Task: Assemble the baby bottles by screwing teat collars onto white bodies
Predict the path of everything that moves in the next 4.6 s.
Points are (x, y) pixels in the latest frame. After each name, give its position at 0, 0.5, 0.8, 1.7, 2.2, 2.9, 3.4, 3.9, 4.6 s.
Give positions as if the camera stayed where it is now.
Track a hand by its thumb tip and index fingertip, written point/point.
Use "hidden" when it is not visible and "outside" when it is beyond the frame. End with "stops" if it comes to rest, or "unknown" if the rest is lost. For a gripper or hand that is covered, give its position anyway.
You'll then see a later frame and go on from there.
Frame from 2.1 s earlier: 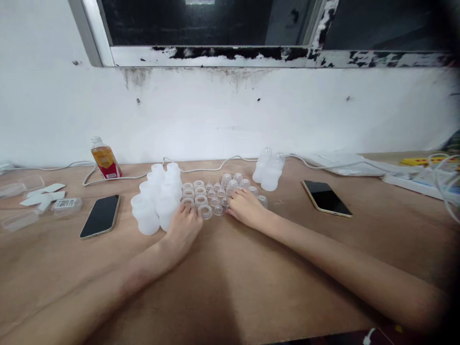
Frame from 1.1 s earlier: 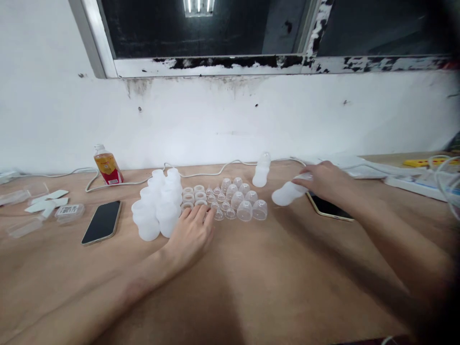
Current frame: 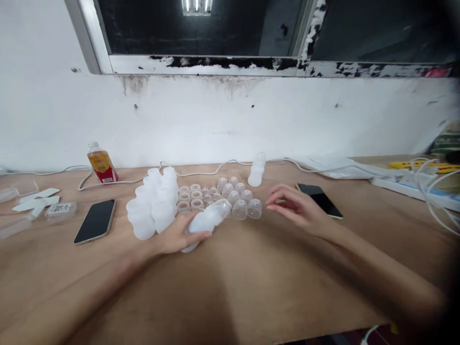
white baby bottle body: (201, 228) (217, 236) (195, 231) (210, 233) (212, 234) (200, 252) (162, 245) (162, 232) (165, 227)
clear dome cap: (222, 209) (243, 227) (288, 197) (259, 214) stops
translucent screw collar: (215, 215) (232, 229) (211, 218) (224, 227) (227, 231) (217, 241) (215, 239) (215, 242) (209, 238)
clear silicone teat: (223, 208) (243, 227) (219, 210) hidden hidden (224, 235) (222, 238) (221, 242) (213, 234)
left hand: (216, 235)/(214, 224) (226, 252)/(224, 226) (208, 238)/(208, 228) (220, 244)/(214, 222) (223, 246)/(219, 224) (211, 268)/(209, 236) (169, 253)/(155, 250) (167, 238)/(151, 212) (177, 238)/(167, 213)
right hand: (263, 212)/(261, 210) (234, 244)/(228, 222) (276, 214)/(274, 195) (222, 216)/(222, 220) (233, 247)/(221, 233) (220, 260)/(203, 236) (216, 253)/(212, 233) (215, 255)/(215, 237) (201, 235)/(210, 230)

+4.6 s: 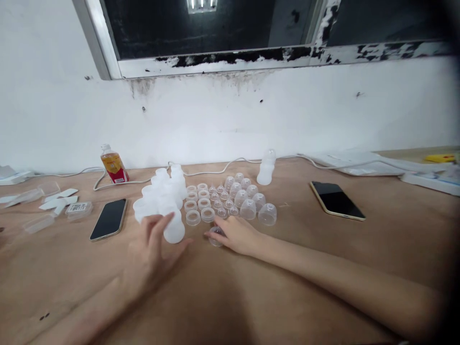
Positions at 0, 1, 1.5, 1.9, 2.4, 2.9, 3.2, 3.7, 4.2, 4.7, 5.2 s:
white baby bottle body: (266, 172) (266, 172) (266, 172) (270, 164) (234, 242) (220, 252) (219, 249) (229, 238) (219, 249) (184, 268) (149, 231)
clear dome cap: (270, 156) (270, 156) (270, 156) (283, 149) (271, 227) (256, 223) (254, 220) (249, 215) stops
translucent screw collar: (216, 237) (215, 226) (211, 222) stops
translucent screw collar: (269, 162) (269, 162) (275, 156) (279, 153) (254, 235) (237, 244) (235, 240) (245, 231) (235, 237) (238, 208) (227, 244)
clear silicone teat: (219, 233) (229, 222) stops
clear silicone teat: hidden hidden hidden hidden (269, 228) (248, 237) (246, 233) (254, 228) (245, 230) (249, 208) (234, 244)
left hand: (184, 236)/(173, 211) (217, 231)/(219, 225) (214, 229)/(216, 220) (220, 235)/(224, 226) (239, 259)/(237, 227) (226, 269)/(226, 241) (225, 266)/(224, 239) (230, 250)/(229, 223) (228, 263)/(220, 241) (185, 285)/(185, 247) (154, 235)/(142, 222)
right hand: (208, 233)/(217, 228) (228, 225)/(227, 219) (247, 177)/(247, 166) (270, 153)/(280, 142) (258, 243)/(255, 224) (254, 232)/(252, 218) (242, 220)/(239, 200) (238, 235)/(244, 242) (265, 250)/(243, 236) (238, 220)/(227, 201) (225, 257)/(228, 238)

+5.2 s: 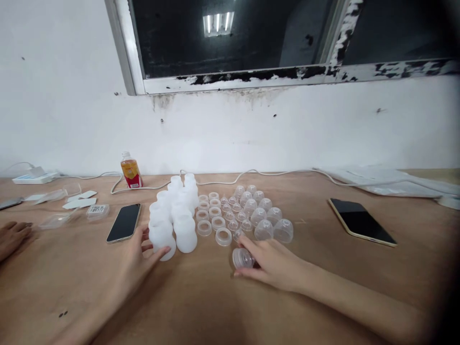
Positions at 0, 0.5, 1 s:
translucent screw collar: (241, 260) (231, 257) (229, 268)
clear silicone teat: (248, 260) (244, 252) (240, 245)
left hand: (167, 243)/(156, 229) (231, 289)/(234, 247) (222, 270)/(228, 241)
right hand: (238, 273)/(241, 253) (223, 262)/(230, 254) (243, 252)/(235, 240)

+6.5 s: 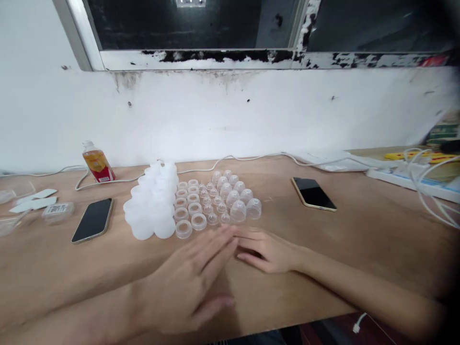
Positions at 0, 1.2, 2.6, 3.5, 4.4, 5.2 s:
translucent screw collar: (198, 222) (198, 222) (202, 218) (206, 217) (208, 218) (208, 221)
clear silicone teat: (212, 219) (212, 219) (220, 203) (216, 208) (211, 214) (208, 217)
left hand: (221, 294)/(233, 247) (213, 284)/(219, 246) (206, 225)/(198, 206) (209, 226)/(204, 211) (208, 228)/(207, 210) (203, 220)/(205, 215)
right hand: (241, 257)/(222, 241) (239, 264)/(219, 247) (224, 207)/(217, 199) (223, 212)/(212, 205) (212, 214)/(208, 209) (211, 218)/(209, 219)

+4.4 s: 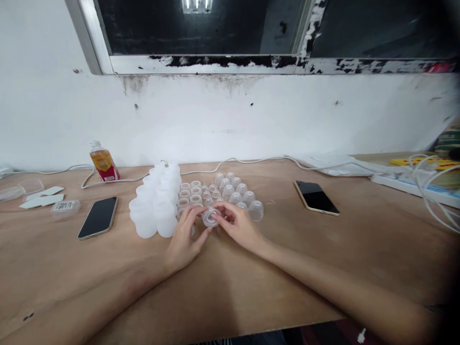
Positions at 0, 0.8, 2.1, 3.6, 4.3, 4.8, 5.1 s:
left hand: (210, 227)/(210, 210) (205, 220)/(208, 215) (204, 220)/(207, 215) (203, 228)/(208, 216) (204, 226)/(210, 217) (205, 221)/(207, 216) (206, 222)/(208, 219)
right hand: (214, 214)/(210, 209) (214, 218)/(212, 219) (215, 223)/(211, 215) (217, 227)/(211, 217) (215, 226)/(210, 219) stops

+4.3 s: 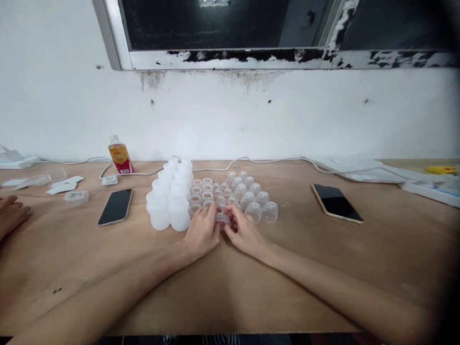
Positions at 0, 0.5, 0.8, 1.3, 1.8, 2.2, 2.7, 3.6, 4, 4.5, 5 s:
white baby bottle body: (179, 214) (179, 214) (179, 214) (179, 214) (179, 214) (179, 214) (180, 214) (220, 217) (215, 212) (210, 219) (208, 216)
translucent screw collar: (222, 218) (222, 219) (223, 222) (224, 220) (224, 221) (223, 221) (229, 204) (239, 196) (235, 202) (231, 214) (229, 211)
clear silicone teat: (222, 212) (222, 214) (223, 215) (224, 214) (224, 215) (223, 216) (230, 205) (242, 194) (244, 200) (241, 212) (238, 211)
left hand: (217, 223)/(223, 215) (218, 218)/(221, 213) (219, 220)/(221, 217) (221, 222)/(222, 212) (217, 222)/(224, 213) (219, 219)/(224, 212) (186, 210)/(175, 192) (227, 227)/(220, 202) (223, 224)/(219, 198) (217, 229)/(217, 206) (214, 227)/(214, 203)
right hand: (228, 224)/(224, 216) (229, 220)/(226, 218) (229, 222)/(225, 219) (231, 220)/(225, 212) (230, 224)/(224, 215) (226, 222)/(221, 211) (238, 200)/(234, 198) (247, 197)/(245, 194) (239, 212)/(243, 198) (231, 221)/(228, 207) (234, 226)/(223, 203)

